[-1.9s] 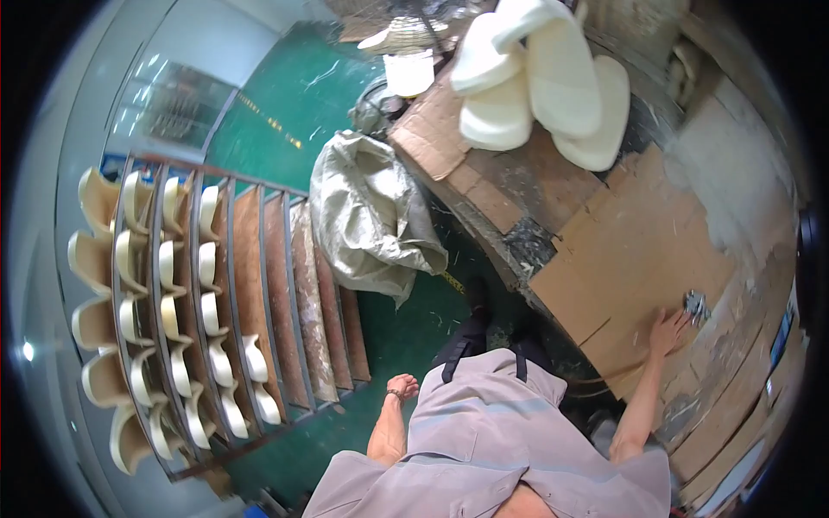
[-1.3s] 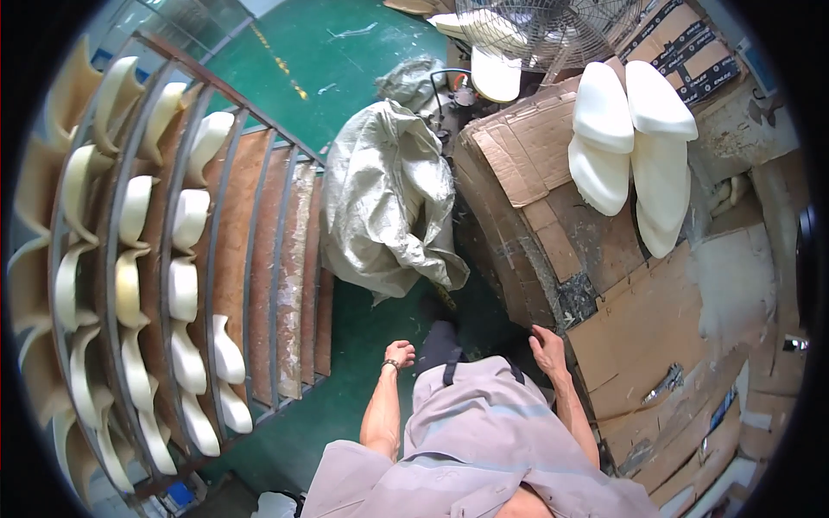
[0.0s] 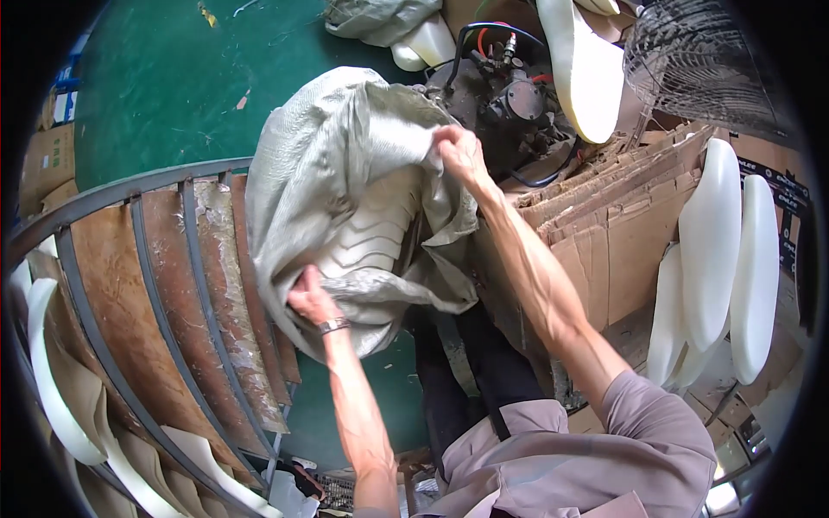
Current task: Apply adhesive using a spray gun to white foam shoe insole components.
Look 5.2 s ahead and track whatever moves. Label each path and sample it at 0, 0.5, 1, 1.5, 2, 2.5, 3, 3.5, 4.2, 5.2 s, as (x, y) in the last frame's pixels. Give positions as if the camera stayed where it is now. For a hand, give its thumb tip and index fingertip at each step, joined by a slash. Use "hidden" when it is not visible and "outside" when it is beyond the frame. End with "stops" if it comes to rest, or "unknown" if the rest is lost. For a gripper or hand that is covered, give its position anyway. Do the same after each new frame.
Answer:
grey-green woven sack: (350, 207) (343, 194) (334, 200) (327, 216) stops
stack of white foam pieces: (373, 231) (373, 231) (373, 231) (334, 172) (341, 175) (422, 220) (419, 314) outside outside (605, 479)
white foam insole piece: hidden hidden hidden hidden hidden hidden (344, 301) (248, 317) stops
left hand: (310, 269)/(306, 268) (285, 258)/(274, 245) (222, 215)/(220, 209) (297, 173)/(286, 153) (298, 199)/(277, 200) (388, 254)/(377, 252) (393, 319)/(382, 318) outside (604, 517)/outside (585, 470)/(581, 436)
right hand: (431, 152)/(429, 136) (338, 71)/(331, 58) (351, 66)/(349, 49) (361, 101)/(380, 87) (373, 139)/(375, 121) (466, 232)/(463, 203) (505, 302)/(508, 264) (593, 500)/(608, 487) outside/(634, 507) (581, 510)/(582, 501)

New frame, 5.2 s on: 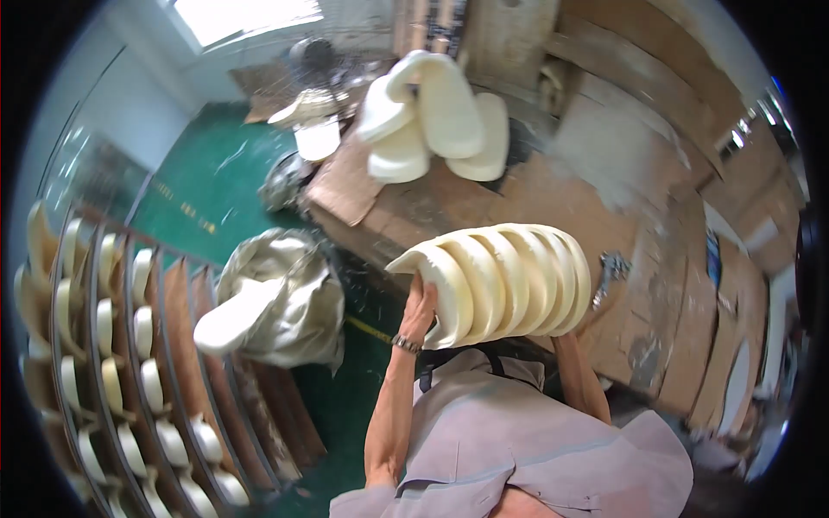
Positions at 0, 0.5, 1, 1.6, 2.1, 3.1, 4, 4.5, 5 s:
stack of white foam pieces: (499, 282) (548, 316) (608, 275) (602, 256) (599, 248) (592, 270) (582, 267) (569, 254) (574, 275)
metal spray gun: (609, 272) (609, 272) (609, 272) (609, 272) (609, 272) (626, 414) (585, 498) (611, 338) (583, 353)
left hand: (430, 277)/(428, 269) (461, 259)/(493, 255) (517, 218)/(556, 216) (526, 231)/(519, 236) (556, 278)/(534, 245) (558, 296)/(549, 240) (527, 320)/(515, 282) (553, 255)/(531, 222) (529, 257)/(539, 266)
right hand: (614, 399)/(621, 394) (620, 408)/(621, 406) (677, 324)/(670, 320) (623, 263)/(629, 265) (602, 286)/(616, 285) (612, 427)/(625, 418) (573, 503)/(611, 481) (604, 341)/(619, 332) (580, 344)/(577, 342)

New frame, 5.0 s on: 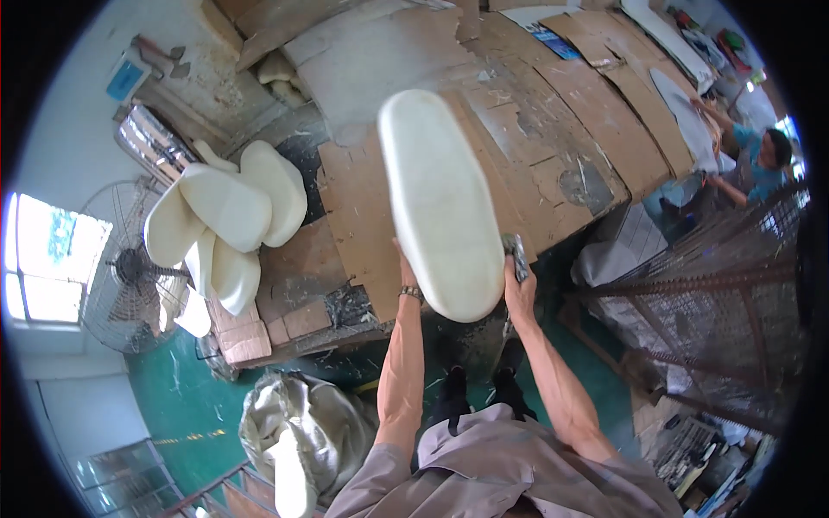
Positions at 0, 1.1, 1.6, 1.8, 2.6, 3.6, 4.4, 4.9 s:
stack of white foam pieces: (440, 207) (459, 199) (453, 205) stops
metal spray gun: (517, 256) (633, 449) (620, 473) (601, 482) (623, 509) (641, 499) (594, 467) (567, 459)
left hand: (392, 236)/(413, 228) (467, 289)/(440, 277) (449, 325)/(445, 316) (441, 360)/(437, 357) (433, 405)/(432, 400) (452, 303)/(436, 289) (460, 295)/(442, 284) (479, 309)/(460, 293)
right hand: (505, 256)/(502, 254) (606, 427)/(634, 387) (596, 461)/(625, 424) (587, 471)/(615, 437) (606, 494)/(629, 473) (627, 487)/(648, 462) (595, 454)/(610, 420) (573, 444)/(585, 413)

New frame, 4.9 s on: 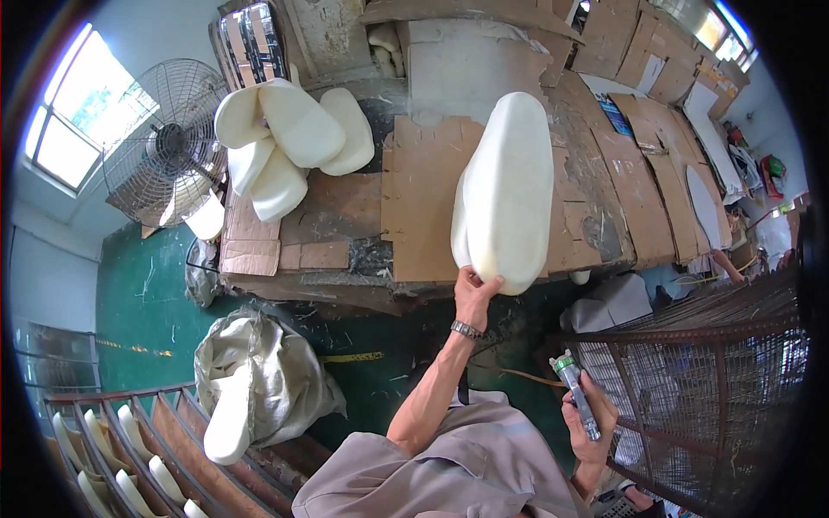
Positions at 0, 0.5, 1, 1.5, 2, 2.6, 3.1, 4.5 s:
metal spray gun: (575, 395) (563, 385) (533, 353) (507, 325) (498, 320) (518, 330) (511, 330) (511, 319)
white foam insole piece: (509, 192) (427, 136) (319, 101) (297, 115) (350, 78) (362, 104) (353, 99) (362, 107)
left hand: (499, 280)/(484, 265) (422, 221)/(405, 193) (316, 142)/(302, 132) (284, 162)/(274, 153) (346, 110)/(334, 107) (370, 126)/(364, 125) (365, 121)/(357, 120) (353, 124)/(348, 130)
right hand: (568, 405)/(584, 372) (558, 393)/(571, 364) (528, 362)/(540, 331) (504, 338)/(509, 302) (498, 334)/(500, 298) (512, 345)/(525, 308) (506, 346)/(516, 309) (509, 336)/(516, 303)

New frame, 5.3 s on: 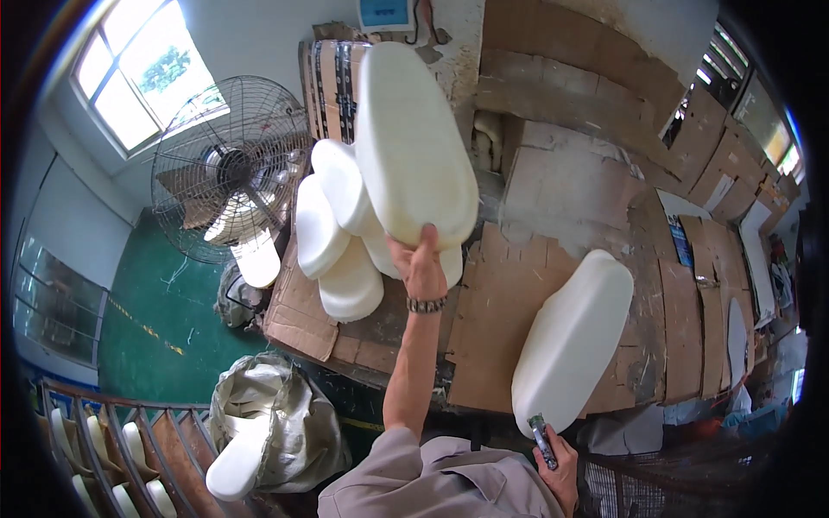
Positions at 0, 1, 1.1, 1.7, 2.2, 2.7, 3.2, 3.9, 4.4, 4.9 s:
metal spray gun: (543, 442) (587, 465) (594, 469) outside outside outside outside outside outside outside
white foam insole piece: (412, 146) (354, 146) stops
left hand: (432, 225)/(399, 206) (481, 298)/(481, 288) (486, 320)/(486, 310) (441, 428)/(440, 425) (405, 462)/(409, 461) (427, 455)/(429, 453) (426, 453)/(426, 451) (484, 424)/(484, 414) (510, 419)/(512, 403) (522, 422)/(524, 401)
right hand: (539, 451)/(550, 428) (576, 471)/(601, 446) (581, 476)/(607, 453) outside outside outside outside outside outside outside

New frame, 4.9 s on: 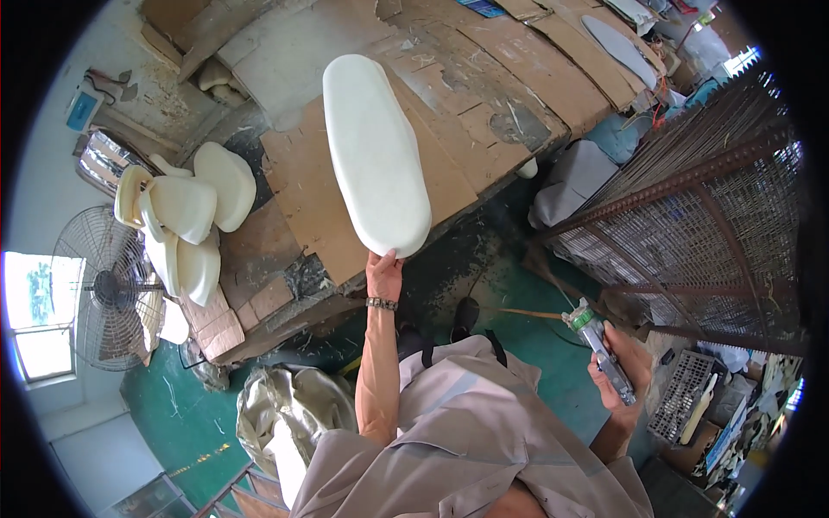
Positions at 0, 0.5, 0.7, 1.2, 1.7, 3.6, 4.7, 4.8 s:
metal spray gun: (600, 350) (547, 331) (498, 324) (423, 318) (389, 319) (553, 332) (582, 362) (580, 368)
white foam insole piece: (376, 155) (316, 156) (243, 177) (164, 301) (182, 340) (200, 322) stops
left hand: (393, 252)/(383, 234) (359, 267)/(341, 237) (315, 282)/(294, 258) (269, 348)/(248, 337) (237, 354)/(228, 348) (369, 342)/(370, 338) (384, 338)/(382, 334) (384, 334)/(382, 330)
right hand: (590, 366)/(602, 327) (542, 346)/(546, 300) (500, 338)/(492, 294) (427, 331)/(413, 290) (396, 332)/(377, 297) (546, 351)/(556, 308) (578, 379)/(583, 337) (580, 380)/(584, 338)

